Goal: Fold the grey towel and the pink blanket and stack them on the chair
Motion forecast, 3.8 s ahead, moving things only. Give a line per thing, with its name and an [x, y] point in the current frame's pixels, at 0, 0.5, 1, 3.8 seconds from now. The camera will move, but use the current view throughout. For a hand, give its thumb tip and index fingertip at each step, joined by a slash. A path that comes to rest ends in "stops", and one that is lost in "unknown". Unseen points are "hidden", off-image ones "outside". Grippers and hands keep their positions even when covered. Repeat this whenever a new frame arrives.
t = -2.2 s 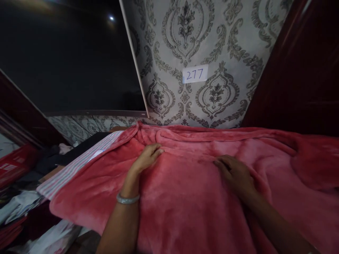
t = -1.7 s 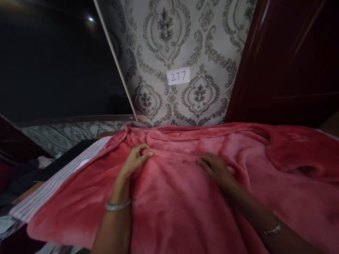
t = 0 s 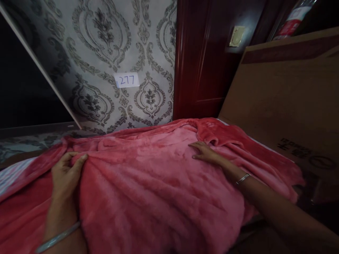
pink fleece blanket: [151, 187] [151, 185] [147, 198] [191, 189]
left hand: [86, 156]/[81, 155] [77, 156]/[72, 156] [84, 148]/[81, 149] outside/[125, 236]
right hand: [193, 157]/[188, 146] [191, 149]/[191, 152] [207, 127]/[210, 126] unknown

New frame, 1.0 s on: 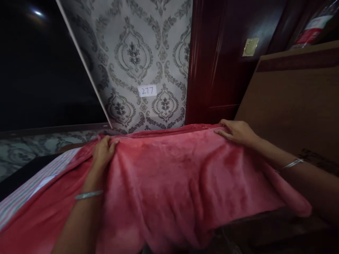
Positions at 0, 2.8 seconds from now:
pink fleece blanket: [159, 183] [196, 182]
left hand: [117, 141]/[114, 142] [148, 226]/[141, 210]

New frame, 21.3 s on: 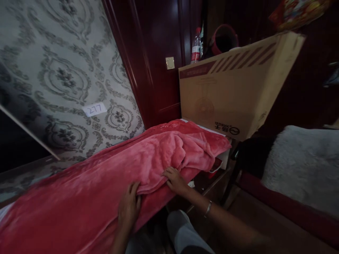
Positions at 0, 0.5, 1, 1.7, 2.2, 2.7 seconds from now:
pink fleece blanket: [122, 180] [130, 171] [128, 174] [125, 174] [117, 187] [116, 198]
left hand: [135, 194]/[139, 184] [134, 194]/[140, 185] [134, 194]/[140, 185] [137, 195]/[142, 185] [141, 182]/[143, 185] [142, 184]/[142, 178]
right hand: [167, 180]/[160, 177] [209, 139]/[208, 141] [197, 136]/[198, 135] [194, 100]/[192, 98] [149, 200]/[141, 196] [194, 178]/[191, 175]

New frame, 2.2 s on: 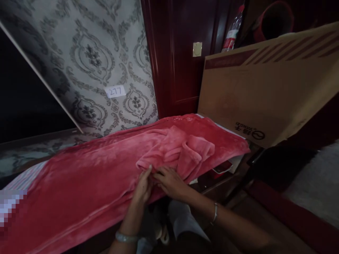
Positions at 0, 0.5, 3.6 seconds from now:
pink fleece blanket: [130, 166] [128, 174] [131, 169]
left hand: [151, 166]/[153, 169] [151, 167]/[152, 162] [130, 156]/[126, 158]
right hand: [157, 183]/[150, 178] [204, 173]/[201, 169] [204, 197]/[200, 185]

